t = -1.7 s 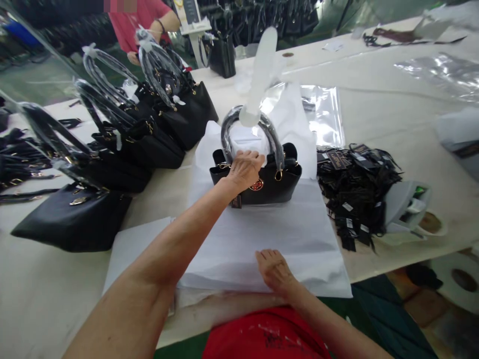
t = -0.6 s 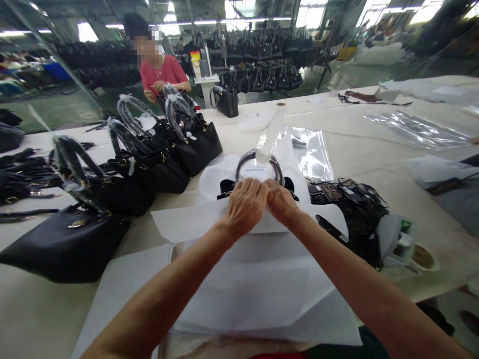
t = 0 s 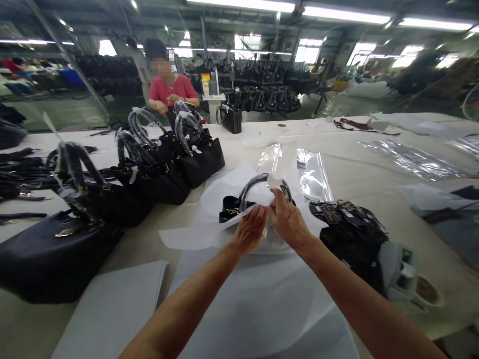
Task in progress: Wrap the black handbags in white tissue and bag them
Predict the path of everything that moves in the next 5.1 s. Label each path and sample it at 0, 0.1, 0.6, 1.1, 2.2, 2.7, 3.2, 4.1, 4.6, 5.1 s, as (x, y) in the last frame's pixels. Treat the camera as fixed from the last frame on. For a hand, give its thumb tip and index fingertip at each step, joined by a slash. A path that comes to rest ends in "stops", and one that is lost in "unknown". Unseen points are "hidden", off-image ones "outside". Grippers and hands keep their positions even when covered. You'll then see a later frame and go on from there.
black handbag with gold emblem: (253, 214) (253, 215) (257, 216) (260, 216) (269, 217) (275, 218) (270, 217) (254, 217) (258, 218) (258, 218)
white tissue sheet: (251, 231) (251, 230) (254, 235) (254, 234) (262, 236) (268, 234) (263, 234) (253, 231) stops
left hand: (263, 229)/(267, 211) (261, 227)/(267, 212) (253, 228)/(258, 227) (253, 229)/(259, 225) (253, 240)/(267, 231) (255, 241)/(271, 231) (254, 240)/(266, 228) (253, 241)/(259, 231) (249, 235)/(261, 222) (249, 236)/(261, 223)
right hand: (269, 205)/(266, 195) (268, 206)/(264, 206) (260, 229)/(256, 226) (261, 237)/(252, 227) (427, 300)/(423, 302) (422, 299)/(418, 301) (418, 331)/(416, 339) (258, 222)/(260, 236) (258, 231)/(259, 234) unknown

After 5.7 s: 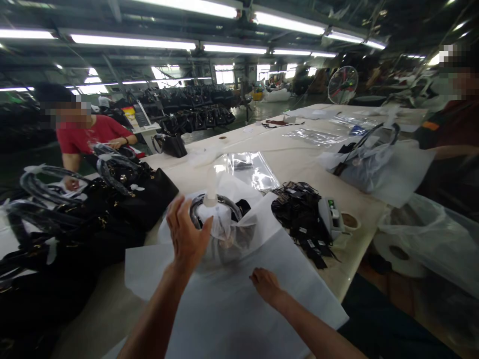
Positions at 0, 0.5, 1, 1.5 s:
black handbag with gold emblem: (221, 231) (227, 233) (233, 242) (228, 256)
white tissue sheet: (225, 244) (235, 245) (238, 264) (247, 271)
left hand: (211, 218)/(197, 202) (231, 191)/(219, 194) (211, 249)/(189, 234) (264, 308)/(261, 298)
right hand: (252, 276)/(251, 280) (269, 281)/(265, 286) (234, 268)/(214, 271) (255, 288)/(241, 299)

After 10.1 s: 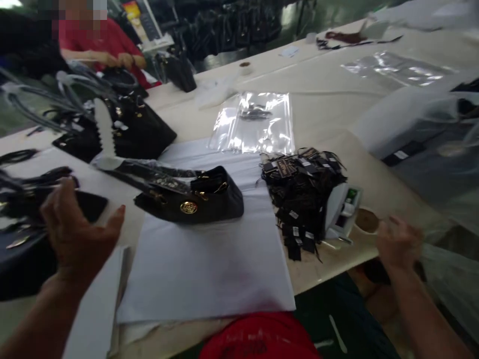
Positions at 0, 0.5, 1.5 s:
white tissue sheet: (206, 249) (206, 249) (202, 259)
right hand: (376, 223)/(375, 218) (225, 314)/(215, 299) (201, 274)/(189, 256)

